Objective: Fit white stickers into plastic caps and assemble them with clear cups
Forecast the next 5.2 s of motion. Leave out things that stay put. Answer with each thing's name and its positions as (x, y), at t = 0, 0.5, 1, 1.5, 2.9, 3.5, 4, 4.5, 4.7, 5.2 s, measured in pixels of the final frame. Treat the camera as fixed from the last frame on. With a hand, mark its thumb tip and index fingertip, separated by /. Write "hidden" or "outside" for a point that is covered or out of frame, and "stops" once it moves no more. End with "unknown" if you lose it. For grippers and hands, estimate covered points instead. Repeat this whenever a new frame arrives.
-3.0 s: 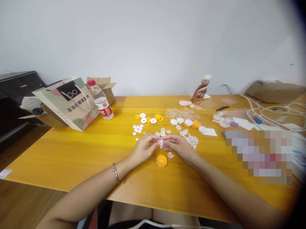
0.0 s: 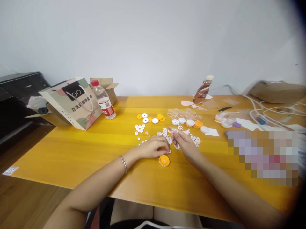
orange plastic cap: (164, 160) (164, 160) (164, 160) (164, 160) (165, 154) (165, 154) (166, 145) (165, 144) stops
white patterned sticker: hidden (166, 138) (164, 138) (163, 138) (162, 148) (164, 152) (165, 143) (164, 142) (165, 139) hidden
white patterned sticker: (169, 151) (163, 135) (163, 137) (163, 138) (162, 148) (164, 151) (165, 143) (165, 141) (165, 138) hidden
clear plastic cup: hidden hidden hidden hidden hidden hidden hidden (171, 111) (165, 120) (162, 137)
left hand: (169, 153)/(170, 154) (162, 138)/(163, 132) (162, 137)/(164, 135) (161, 137)/(165, 135) (163, 149)/(166, 148) (165, 153)/(169, 153) (166, 119)/(168, 117) (172, 112)/(172, 109) (165, 117)/(163, 112) (163, 140)/(162, 135)

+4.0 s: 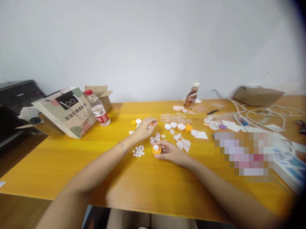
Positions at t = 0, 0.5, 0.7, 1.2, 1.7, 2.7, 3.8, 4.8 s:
clear plastic cup: hidden (162, 117) (156, 125) (154, 142) (153, 144) (154, 151) (154, 150) hidden
left hand: (157, 125)/(160, 122) (164, 118)/(163, 114) (156, 123)/(155, 118) (155, 145)/(154, 140) (152, 146)/(154, 138) (151, 152)/(157, 148) (153, 151)/(154, 146) (139, 131)/(141, 126)
right hand: (157, 157)/(155, 148) (157, 155)/(154, 147) (156, 149)/(156, 150) (155, 150)/(155, 152) (153, 152)/(154, 154) (153, 157)/(151, 155) (153, 157)/(150, 155) unknown

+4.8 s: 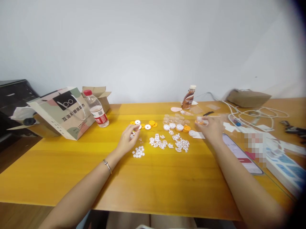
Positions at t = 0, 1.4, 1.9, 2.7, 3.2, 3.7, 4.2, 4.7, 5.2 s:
white plastic cap with hole: (139, 127) (139, 127) (139, 127) (136, 129) (130, 129) (139, 140) (154, 158) (154, 162) (155, 162)
small white disc: (133, 133) (151, 156) (154, 162) (154, 162) (154, 162) (154, 162) hidden hidden hidden
left hand: (139, 132)/(141, 127) (150, 154)/(150, 154) (144, 136)/(144, 134) (136, 130)/(138, 128) (131, 130)/(130, 130) (140, 133)/(143, 130) (154, 162)/(153, 158) (153, 167)/(155, 160) (139, 139)/(139, 139)

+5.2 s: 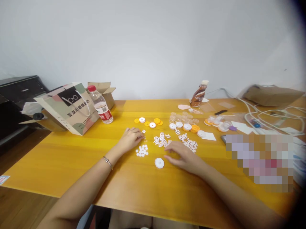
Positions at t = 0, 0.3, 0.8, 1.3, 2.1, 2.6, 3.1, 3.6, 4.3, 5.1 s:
white plastic cap with hole: (159, 163) (159, 163) (159, 163) (160, 157) (160, 157) (161, 158) (161, 158) (162, 157) (162, 157) (162, 160)
tiny white plastic piece: hidden hidden hidden (145, 144) (160, 155) (161, 156) (161, 155) (161, 154) (162, 154) (162, 157)
left hand: (143, 137)/(143, 138) (143, 137)/(143, 138) (143, 136)/(142, 138) (146, 142)/(146, 142) (160, 157)/(160, 159) (160, 156)/(160, 158) (159, 155)/(159, 157) (159, 155)/(160, 157) (159, 153)/(160, 155) (161, 156)/(161, 158)
right hand: (168, 155)/(167, 152) (163, 170)/(161, 157) (161, 169)/(158, 160) (162, 162)/(159, 157) (163, 158)/(162, 160) (163, 157)/(164, 160) (163, 156)/(163, 159) (163, 156)/(163, 159) (164, 154)/(163, 157) (164, 156)/(164, 161)

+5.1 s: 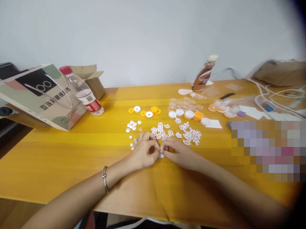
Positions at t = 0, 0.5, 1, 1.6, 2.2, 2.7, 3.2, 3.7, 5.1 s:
white plastic cap with hole: (161, 155) (161, 155) (161, 154) (161, 151) (160, 149) (160, 149) (160, 149) (160, 148) (158, 147)
left hand: (159, 150)/(159, 153) (158, 149)/(158, 152) (159, 151)/(160, 151) (154, 156)/(162, 152) (154, 155)/(161, 149) (154, 157)/(161, 150) (158, 153)/(157, 150) (159, 149)/(158, 147) (130, 137)/(131, 139)
right hand: (163, 150)/(163, 155) (162, 151)/(164, 155) (161, 151)/(164, 155) (165, 154)/(161, 150) (164, 152)/(158, 150) (164, 151)/(159, 150) (165, 153)/(161, 152) (163, 149)/(162, 149) (159, 152)/(156, 142)

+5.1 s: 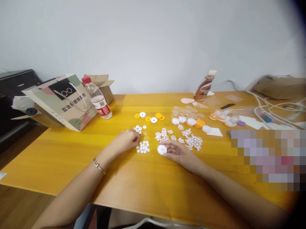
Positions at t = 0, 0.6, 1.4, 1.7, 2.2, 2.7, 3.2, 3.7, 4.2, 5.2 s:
tiny white plastic piece: hidden hidden hidden hidden (145, 147) (154, 146) (157, 145) (160, 149) stops
left hand: (137, 140)/(137, 142) (161, 150)/(161, 151) (146, 141)/(150, 143) (147, 144)/(149, 145) (145, 148)/(145, 149) (152, 146)/(156, 146) (156, 147)/(157, 146) (158, 147)/(160, 150) (160, 149)/(158, 149) (161, 145)/(157, 144)

